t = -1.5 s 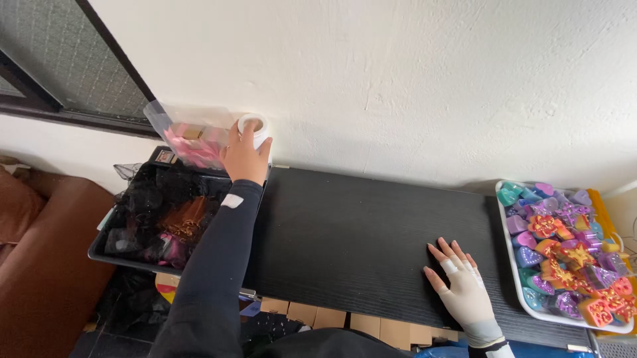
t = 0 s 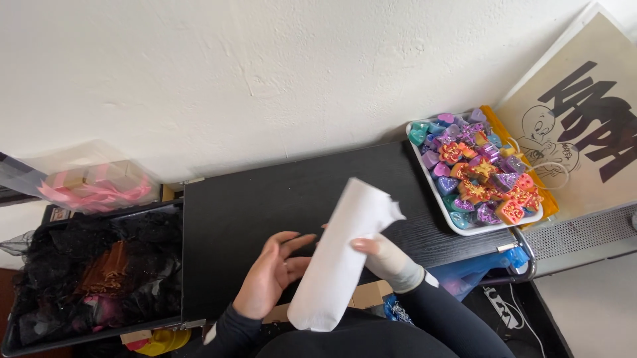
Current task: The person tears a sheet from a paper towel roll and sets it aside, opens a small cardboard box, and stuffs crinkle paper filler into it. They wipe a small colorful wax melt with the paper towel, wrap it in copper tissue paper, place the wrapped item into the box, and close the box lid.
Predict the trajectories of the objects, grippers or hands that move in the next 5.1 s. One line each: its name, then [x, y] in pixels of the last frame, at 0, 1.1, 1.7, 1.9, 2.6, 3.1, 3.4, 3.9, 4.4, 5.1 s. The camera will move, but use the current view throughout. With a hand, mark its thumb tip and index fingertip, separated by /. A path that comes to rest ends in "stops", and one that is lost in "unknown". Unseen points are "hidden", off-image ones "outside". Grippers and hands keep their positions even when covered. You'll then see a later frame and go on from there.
white paper towel roll: [340, 255] [270, 248] [302, 251] [299, 253] [299, 245] [223, 231] [171, 245] [88, 290] [122, 188] [136, 177]
white paper towel sheet: hidden [344, 231] [361, 253] [365, 248] [338, 238] [353, 231] [376, 223] [381, 222] [346, 232] [350, 232]
left hand: [274, 240]/[298, 235] [263, 234]/[288, 210] [317, 251]/[305, 218] [310, 246]/[298, 213] [295, 213]/[303, 202] [169, 212]/[200, 199] [94, 264]/[123, 228] [30, 336]/[19, 301] [128, 200]/[64, 201] [142, 178]/[90, 176]
right hand: [355, 243]/[328, 224] [382, 187]/[375, 195] [344, 208]/[348, 169] [312, 211]/[314, 190] [329, 208]/[334, 219] [405, 195]/[403, 200] [428, 199]/[430, 210] [432, 194]/[433, 196] [372, 212]/[377, 214] [373, 213]/[375, 219]

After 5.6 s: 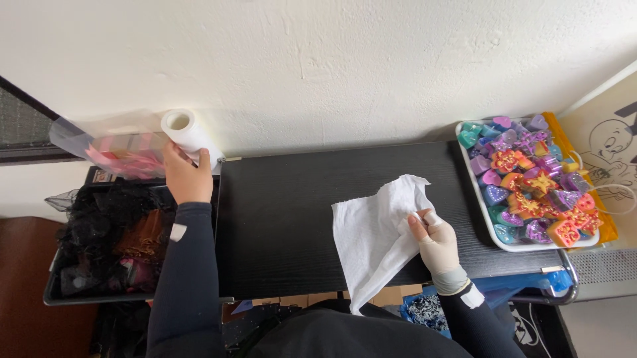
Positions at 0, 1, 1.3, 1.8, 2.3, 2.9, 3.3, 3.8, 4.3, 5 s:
white paper towel sheet: [377, 235] [378, 231] [347, 265] [366, 236] [354, 240] [361, 235] [359, 241] [365, 238] [374, 255] [373, 252]
left hand: [207, 151]/[175, 140] [317, 246]/[333, 245] [305, 216]/[323, 225] [319, 231]/[330, 229] [321, 248]/[323, 223] [329, 262]/[354, 243] [305, 245]/[316, 228] [309, 232]/[317, 217] [300, 231]/[300, 238] [325, 227]/[313, 203]
right hand: [409, 218]/[409, 223] [459, 172]/[442, 177] [419, 220]/[374, 223] [406, 232]/[396, 221] [436, 225]/[405, 218] [430, 205]/[381, 229] [412, 215]/[402, 210] [428, 231]/[415, 214] [444, 243]/[441, 253] [450, 261]/[421, 248]

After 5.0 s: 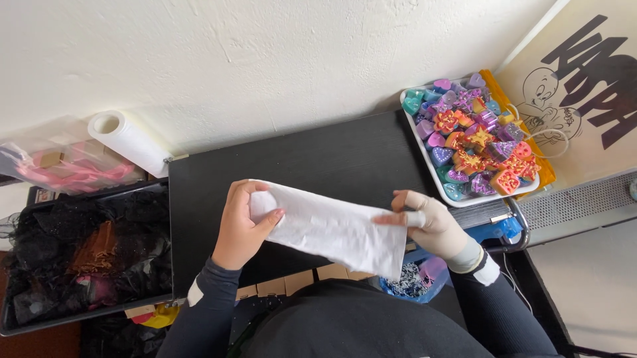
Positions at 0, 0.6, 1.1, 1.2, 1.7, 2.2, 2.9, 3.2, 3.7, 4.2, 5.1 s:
white paper towel sheet: [331, 229] [347, 238] [339, 222] [340, 223] [351, 243] [442, 215] [410, 195] [297, 205] [391, 177] [227, 200] [187, 188]
left hand: [281, 211]/[266, 190] [328, 196]/[346, 171] [338, 229]/[333, 208] [332, 233]/[333, 215] [308, 235]/[327, 245] [315, 233]/[320, 231] [275, 253]/[278, 254] [218, 249]/[219, 251] [180, 264]/[181, 266] [176, 267]/[177, 268] [166, 284]/[166, 285]
right hand: [406, 226]/[375, 217] [348, 239]/[340, 230] [349, 218]/[344, 219] [350, 219]/[343, 219] [403, 200]/[349, 191] [455, 238]/[447, 194] [383, 202]/[400, 178] [280, 238]/[271, 204] [369, 193]/[372, 177] [216, 233]/[210, 217] [178, 216]/[163, 196]

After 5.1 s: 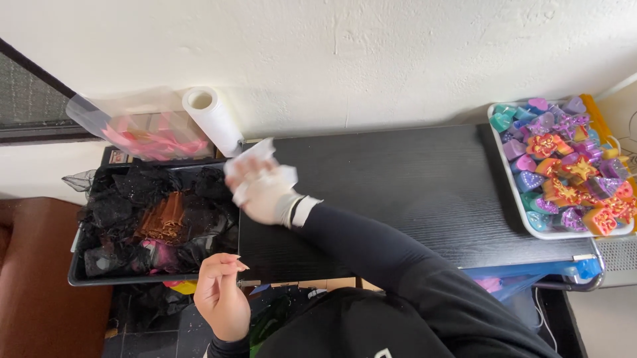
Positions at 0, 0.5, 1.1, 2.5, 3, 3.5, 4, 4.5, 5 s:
white paper towel sheet: [256, 171] [366, 223] [480, 176] [494, 184] stops
small cardboard box: hidden hidden hidden hidden hidden hidden [493, 343] [460, 260] [417, 240]
left hand: [233, 266]/[235, 268] [247, 256]/[249, 258] [305, 242]/[311, 246] [368, 240]/[374, 244] [371, 242]/[377, 246] [371, 247]/[378, 251] [375, 247]/[380, 251] [398, 261]/[397, 231] [383, 219]/[361, 193]
right hand: [242, 198]/[231, 175] [359, 276]/[342, 233] [470, 191]/[476, 167] [431, 274]/[440, 266] [399, 265]/[401, 256] [404, 255]/[407, 245] outside/[485, 289] [551, 294]/[518, 202] [482, 284]/[487, 213]

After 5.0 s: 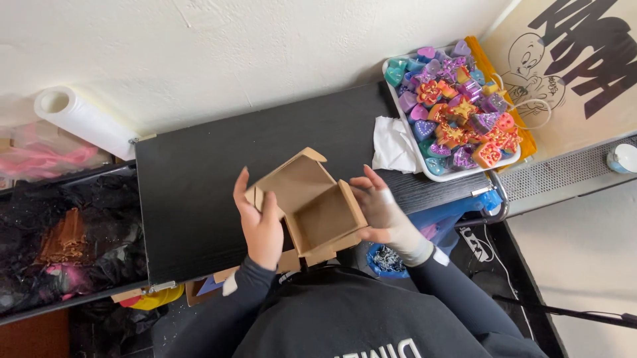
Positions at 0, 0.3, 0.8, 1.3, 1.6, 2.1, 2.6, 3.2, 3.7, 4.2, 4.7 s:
small cardboard box: [310, 207] [306, 171] [306, 155] stops
bunch of black and white crinkle paper: hidden hidden hidden hidden hidden hidden [395, 235] [395, 235] [392, 233] [398, 231] [391, 222]
blue plastic bag: [428, 234] [428, 234] [428, 234] [428, 232] [426, 235] [419, 229] [417, 233] [414, 228] [418, 225] [421, 224] [427, 216]
left hand: [269, 194]/[245, 172] [276, 149]/[249, 127] [279, 213]/[257, 199] [359, 256]/[366, 258] [370, 247]/[377, 247] [376, 239]/[381, 238] [368, 234]/[371, 228] [358, 236]/[361, 216] [362, 235]/[365, 212] [359, 233]/[366, 213] [378, 240]/[374, 223]
right hand: [363, 236]/[365, 167] [455, 201]/[450, 193] [381, 233]/[390, 235] [379, 254]/[392, 249] [399, 248]/[401, 252] [396, 228]/[394, 222] [390, 226]/[385, 220] [413, 215]/[409, 211] [399, 248]/[403, 228] [406, 230]/[401, 218] [390, 220]/[386, 211]

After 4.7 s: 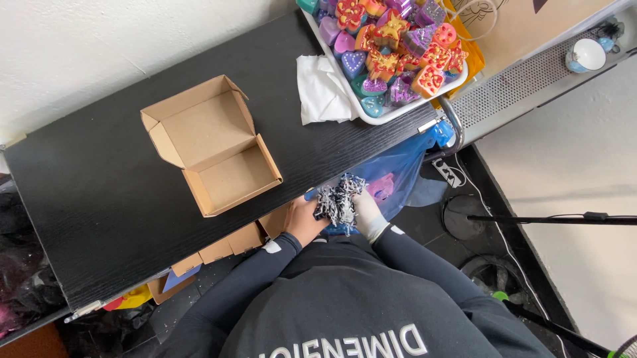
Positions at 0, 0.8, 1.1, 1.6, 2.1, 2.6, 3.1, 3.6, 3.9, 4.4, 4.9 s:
bunch of black and white crinkle paper: [339, 201] [359, 195] [352, 196] [360, 191] [360, 192] [348, 199] [342, 200] [355, 192] [357, 193] [409, 178] [349, 196]
blue plastic bag: [382, 182] [389, 182] [388, 180] [389, 179] [390, 177] [390, 180] [391, 177] [389, 173] [388, 175] [367, 191] [382, 173]
left hand: [334, 218]/[328, 200] [326, 216]/[318, 206] [332, 217]/[313, 186] [321, 212]/[321, 200] [318, 218]/[313, 207] [328, 215]/[323, 201] [328, 215]/[323, 203] [325, 216]/[319, 202] [324, 215]/[315, 203] [321, 216]/[315, 206] [323, 216]/[315, 198]
right hand: [346, 192]/[341, 182] [384, 179]/[375, 175] [374, 184]/[363, 179] [373, 175]/[362, 170] [363, 187]/[361, 174] [356, 179]/[347, 179] [361, 200]/[346, 180] [362, 182]/[358, 176] [364, 176]/[350, 177] [404, 173]/[384, 168] [348, 200]/[342, 190]

